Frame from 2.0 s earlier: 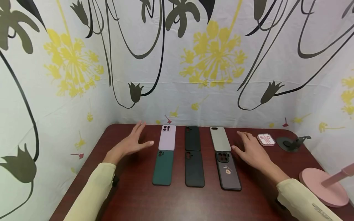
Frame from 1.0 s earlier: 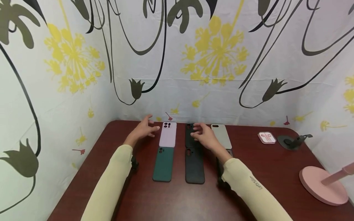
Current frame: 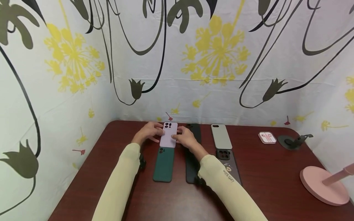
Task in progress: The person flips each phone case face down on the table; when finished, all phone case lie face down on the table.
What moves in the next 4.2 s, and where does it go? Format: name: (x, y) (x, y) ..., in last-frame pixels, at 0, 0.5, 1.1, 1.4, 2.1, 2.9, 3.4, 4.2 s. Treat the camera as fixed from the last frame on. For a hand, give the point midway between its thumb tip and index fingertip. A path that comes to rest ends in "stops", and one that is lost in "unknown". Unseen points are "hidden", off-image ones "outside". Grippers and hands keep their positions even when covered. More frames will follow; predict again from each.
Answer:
left hand: (167, 130) (167, 129) (167, 128) (168, 125) (174, 121) (173, 125) (173, 127) (169, 127)

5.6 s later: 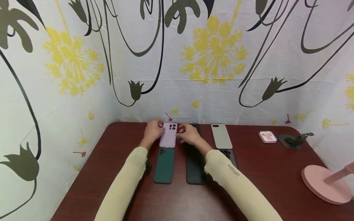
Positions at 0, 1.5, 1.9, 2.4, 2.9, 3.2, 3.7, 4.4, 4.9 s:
left hand: (167, 125) (191, 130) (190, 126) (191, 123) (195, 122) (199, 122) (195, 128) (194, 129) (193, 129)
right hand: (181, 131) (201, 131) (201, 131) (199, 130) (198, 129) (199, 127) (201, 127) (205, 128) (205, 132)

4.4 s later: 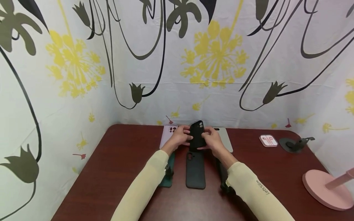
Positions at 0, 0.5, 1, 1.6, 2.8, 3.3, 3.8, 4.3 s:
left hand: (195, 132) (193, 132) (191, 132) (191, 133) (214, 131) (218, 134) stops
right hand: (206, 131) (205, 135) (204, 136) (204, 137) (232, 136) (230, 137) stops

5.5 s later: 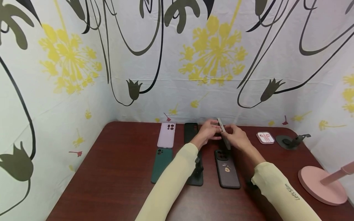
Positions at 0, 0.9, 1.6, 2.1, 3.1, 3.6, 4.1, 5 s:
left hand: (223, 126) (220, 131) (218, 129) (216, 127) (215, 129) (214, 130) (212, 132) (222, 138)
right hand: (226, 129) (233, 129) (235, 131) (233, 135) (230, 137) (230, 137) (231, 137) (235, 145)

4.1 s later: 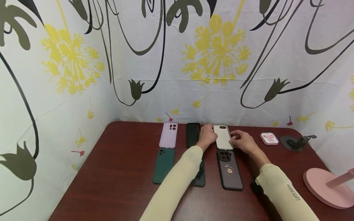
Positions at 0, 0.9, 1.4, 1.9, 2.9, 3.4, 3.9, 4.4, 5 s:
left hand: (215, 133) (224, 139) (225, 158) (227, 162) (230, 163) (231, 162) (232, 164) stops
right hand: (234, 138) (238, 145) (241, 155) (241, 162) (244, 160) (248, 160) (241, 162) (237, 160) (236, 164)

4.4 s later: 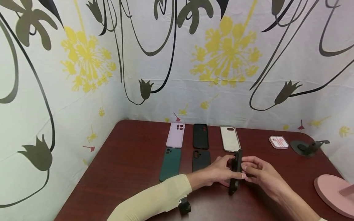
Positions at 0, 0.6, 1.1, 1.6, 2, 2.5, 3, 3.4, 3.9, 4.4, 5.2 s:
left hand: (243, 166) (241, 166) (241, 165) (237, 164) (236, 162) (235, 165) (235, 165) (235, 165) (234, 165) (241, 168) (212, 157)
right hand: (244, 162) (244, 166) (242, 166) (243, 165) (246, 162) (249, 161) (250, 162) (249, 163) (249, 163) (251, 160) (232, 158)

